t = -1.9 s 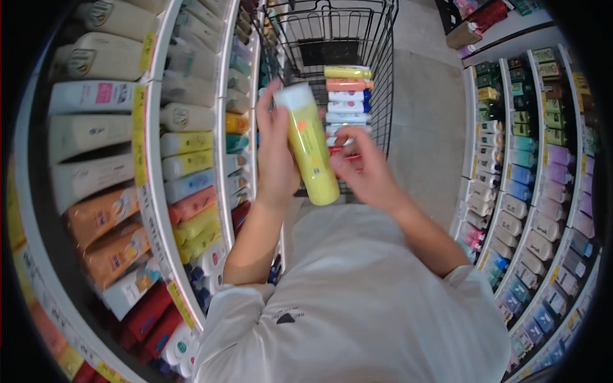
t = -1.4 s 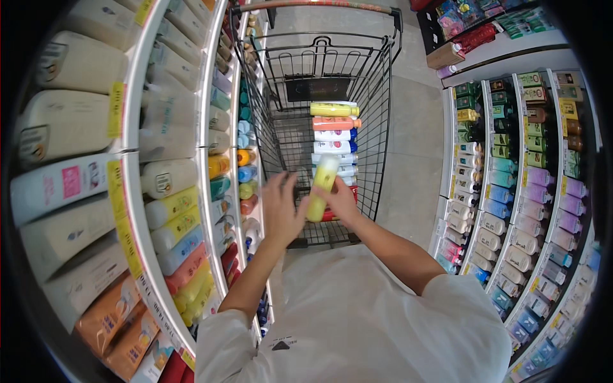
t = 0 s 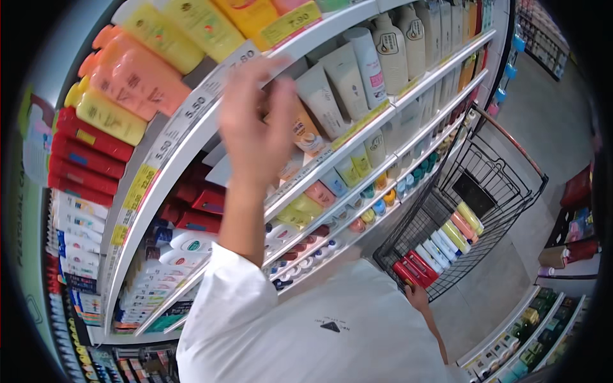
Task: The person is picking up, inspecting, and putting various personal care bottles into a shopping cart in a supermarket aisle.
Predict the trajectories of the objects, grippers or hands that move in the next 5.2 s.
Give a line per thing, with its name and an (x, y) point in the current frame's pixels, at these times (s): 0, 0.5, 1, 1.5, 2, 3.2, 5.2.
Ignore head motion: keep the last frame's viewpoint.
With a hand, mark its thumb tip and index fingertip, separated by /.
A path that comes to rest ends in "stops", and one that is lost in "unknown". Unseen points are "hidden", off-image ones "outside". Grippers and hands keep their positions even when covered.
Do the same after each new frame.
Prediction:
golden yellow bottle with orange cap: (249, 15) (249, 15) (230, 4) (392, 93) (444, 148) (433, 238) (449, 234)
black wire shopping cart: (455, 215) (451, 216) (457, 208) (461, 206) (472, 201) (446, 210) (466, 199)
left hand: (282, 94)/(278, 73) outside outside unknown
right hand: (406, 283)/(408, 283) (400, 289)/(401, 286) (429, 244)/(434, 243) (398, 237)/(401, 235) (434, 249)/(434, 244) (438, 233)/(434, 234) (440, 263)/(441, 260)

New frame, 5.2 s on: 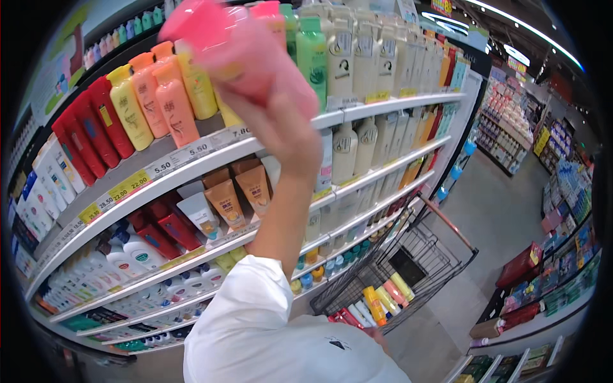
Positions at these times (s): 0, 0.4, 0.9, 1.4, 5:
pink bottle: (244, 56) (383, 233) (360, 288) (345, 321) (361, 315)
green bottle: (312, 62) (312, 62) hidden hidden (221, 41)
left hand: (265, 81)/(225, 67) (372, 201)/(417, 215) (364, 272)/(370, 281) (348, 296)/(355, 293) (258, 53)/(235, 30)
right hand: (364, 329)/(366, 327) (393, 308)/(388, 308) (365, 296)/(373, 298) (347, 316)/(342, 319) (351, 338)/(355, 335)

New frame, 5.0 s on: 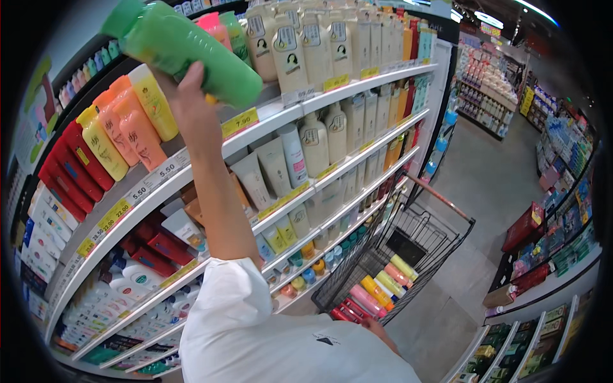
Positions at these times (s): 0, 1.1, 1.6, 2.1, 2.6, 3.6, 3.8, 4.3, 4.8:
green bottle: (184, 53) (364, 292) (358, 308) (412, 257) stops
rounded cream pump bottle: (289, 56) (289, 56) (289, 56) (289, 56) (289, 56) (270, 58) (263, 59) (341, 79) (433, 162)
black wire shopping cart: (395, 260) (395, 261) (395, 261) (396, 262) (421, 219) (433, 221) (435, 218) (436, 220) (443, 209)
left hand: (209, 60)/(188, 43) (340, 302)/(353, 289) (335, 283)/(341, 278) (387, 219)/(392, 233) (342, 185)/(380, 191) (292, 66)/(253, 56) (283, 66)/(245, 58) (347, 71)/(356, 48) (426, 141)/(450, 155)
right hand: (360, 324)/(363, 320) (350, 293)/(351, 296) (355, 308)/(351, 318) (343, 330)/(355, 326) (365, 309)/(368, 304) (394, 276)/(395, 276) (395, 273)/(397, 273) (400, 275)/(399, 273) (437, 223)/(438, 229)

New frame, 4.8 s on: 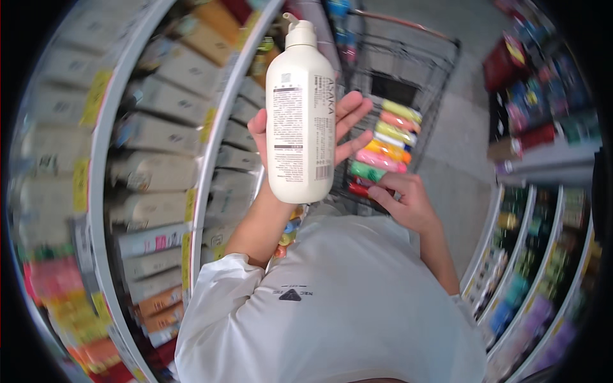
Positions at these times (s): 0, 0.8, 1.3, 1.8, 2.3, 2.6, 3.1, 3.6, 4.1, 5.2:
rounded cream pump bottle: (301, 120) (363, 168) (374, 183) (370, 181) (376, 184) (372, 185) hidden hidden hidden (373, 181)
tapered white pump bottle with clear top: (43, 118) (43, 118) (43, 118) (43, 118) (43, 118) (43, 118) (43, 118) (43, 118) (60, 103) (161, 70)
left hand: (251, 106)/(333, 80) (348, 194)/(349, 159) (361, 198)/(373, 178) (364, 192)/(373, 182) (283, 197)/(283, 194) (276, 257)/(277, 252) (116, 190)/(107, 178) unknown
right hand: (372, 189)/(378, 191) (360, 179)/(359, 184) (384, 218)/(385, 218) (392, 222)/(393, 220) (348, 189)/(345, 185) (345, 190)/(343, 185) (344, 185)/(342, 176) (291, 174)/(291, 169) (328, 188)/(328, 184) (391, 102)/(281, 43)

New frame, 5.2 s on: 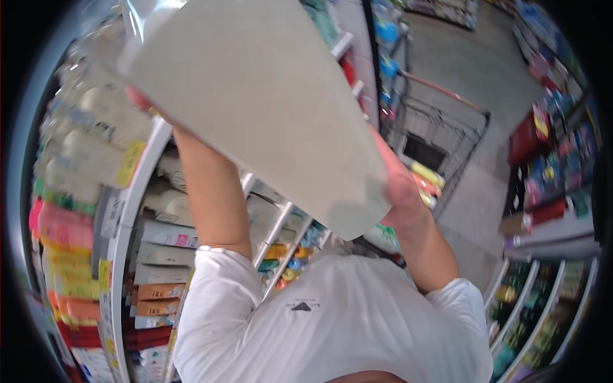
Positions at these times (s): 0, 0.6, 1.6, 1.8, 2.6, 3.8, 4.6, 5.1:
tapered white pump bottle with clear top: (259, 105) (375, 155) (413, 209) (410, 203) hidden (399, 178) stops
black wire shopping cart: (426, 163) (426, 163) (413, 186) (413, 183) (413, 181) (418, 164) stops
left hand: (134, 54)/outside (357, 139)/(398, 145) (404, 206)/(417, 199) (404, 204)/(412, 198) (310, 216)/(314, 212) (285, 86)/(281, 74) outside outside
right hand: (408, 177)/(344, 112) (399, 211)/(418, 194) (402, 259)/(401, 269) (403, 256)/(402, 266) (387, 217)/(389, 218) (390, 244)/(390, 244) (391, 238)/(392, 244) (391, 238)/(394, 243)

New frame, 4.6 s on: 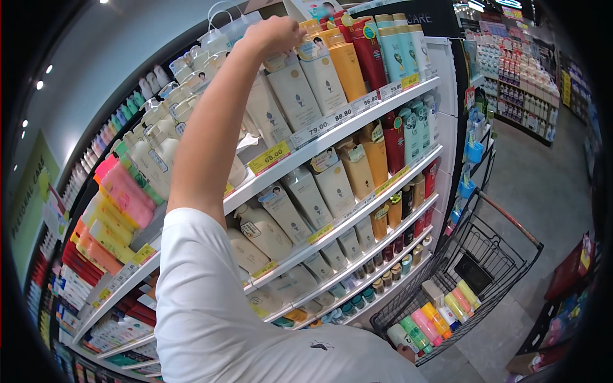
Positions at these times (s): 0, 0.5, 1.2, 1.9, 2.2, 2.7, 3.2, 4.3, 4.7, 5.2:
tapered white pump bottle with dark collar: (293, 92) (293, 92) (290, 93) (280, 70) (260, 48) (429, 237) (404, 307) (426, 327) stops
left hand: (307, 32)/(295, 30) (284, 13)/(279, 22) (272, 75)/(271, 52) (266, 36)/(259, 9) outside (449, 194)/(477, 193) (419, 288)/(423, 309) (415, 262)/(421, 251) (323, 75)/(299, 56) unknown
right hand: (402, 345)/(401, 350) (402, 346)/(403, 350) (405, 348)/(406, 349) (404, 349)/(406, 351) (411, 340)/(412, 343) (422, 330)/(420, 323) (405, 360)/(401, 369) (404, 360)/(407, 357) (401, 348)/(402, 349) (397, 349)/(398, 349)

